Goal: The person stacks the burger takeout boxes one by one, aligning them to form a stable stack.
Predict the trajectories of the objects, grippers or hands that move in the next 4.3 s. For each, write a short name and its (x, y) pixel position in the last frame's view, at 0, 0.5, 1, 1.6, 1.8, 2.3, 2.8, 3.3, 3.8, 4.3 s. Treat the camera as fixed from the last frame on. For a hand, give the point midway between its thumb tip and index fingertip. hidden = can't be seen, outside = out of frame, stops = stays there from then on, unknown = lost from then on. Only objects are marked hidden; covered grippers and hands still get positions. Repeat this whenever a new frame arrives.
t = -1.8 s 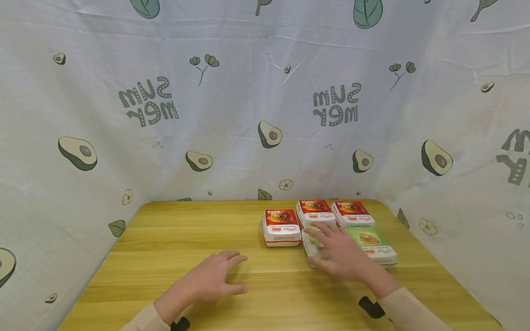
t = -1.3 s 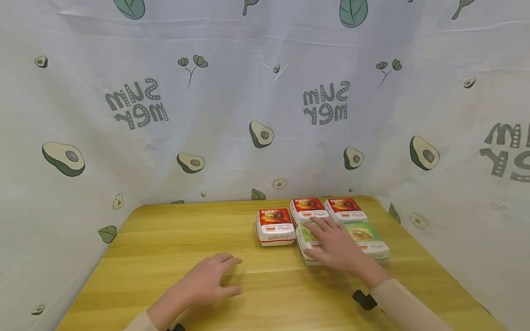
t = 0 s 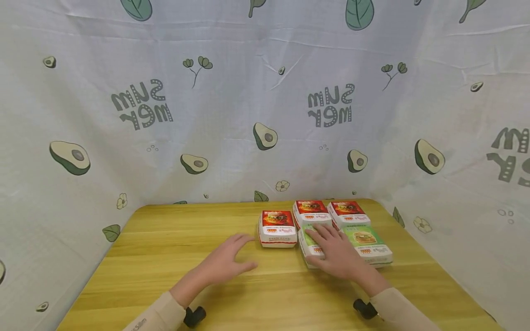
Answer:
red and white burger box: (277, 228) (277, 228) (277, 228) (279, 229) (279, 229) (277, 230) (273, 232) (266, 235) (256, 237) (252, 239)
left hand: (267, 252) (276, 232) (280, 225) (287, 225) (288, 226) (286, 229) (281, 231) (275, 235) (264, 238) (260, 240)

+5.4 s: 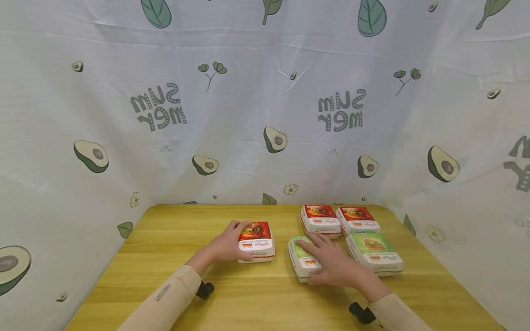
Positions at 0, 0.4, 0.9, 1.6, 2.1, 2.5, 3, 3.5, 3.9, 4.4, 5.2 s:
green and white burger box: (311, 258) (308, 257) (306, 257) (306, 258) (306, 256) (306, 256) (305, 253) (301, 243) (295, 237) (289, 234) (281, 231)
right hand: (311, 263) (307, 261) (309, 260) (309, 261) (308, 260) (308, 259) (308, 256) (304, 246) (299, 239) (293, 236) (285, 234)

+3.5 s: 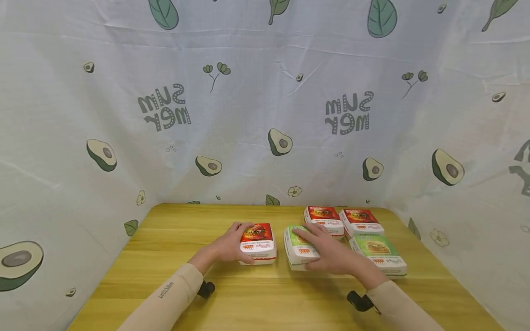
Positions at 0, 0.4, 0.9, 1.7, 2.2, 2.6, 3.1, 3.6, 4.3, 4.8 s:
green and white burger box: (305, 247) (299, 241) (294, 239) (285, 235) (280, 234) (277, 232) (274, 232) (270, 231) (266, 231) (264, 231)
right hand: (308, 250) (303, 244) (298, 241) (289, 239) (284, 237) (283, 235) (280, 234) (276, 233) (270, 234) (269, 233)

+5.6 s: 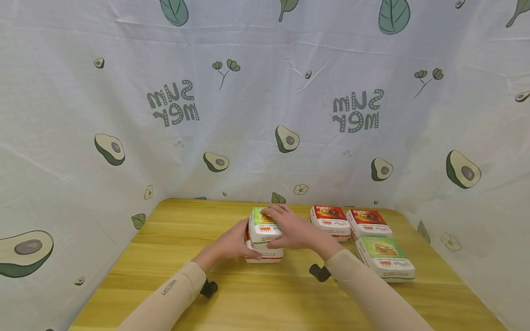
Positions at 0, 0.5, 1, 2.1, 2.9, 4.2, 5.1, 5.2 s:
left hand: (272, 240) (273, 239) (273, 239) (274, 238) (274, 237) (267, 232) (272, 227) (272, 227)

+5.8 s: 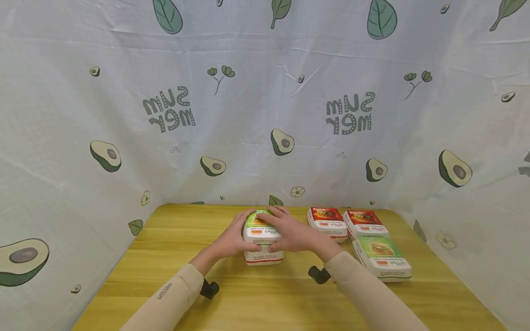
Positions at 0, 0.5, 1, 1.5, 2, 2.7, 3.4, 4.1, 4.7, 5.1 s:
right hand: (271, 234) (290, 232) (315, 234) (336, 241) (354, 248) (379, 258) (385, 265) stops

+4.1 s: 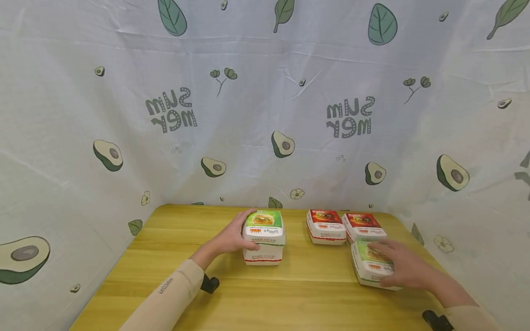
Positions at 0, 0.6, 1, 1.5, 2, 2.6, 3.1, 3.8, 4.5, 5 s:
green and white burger box: (378, 263) (378, 264) (377, 264) (372, 262) (363, 256) (356, 250) (348, 244) (337, 231) (328, 224) (319, 221)
right hand: (384, 268) (383, 268) (382, 268) (377, 264) (370, 259) (363, 251) (357, 246) (346, 234) (337, 225) (326, 221)

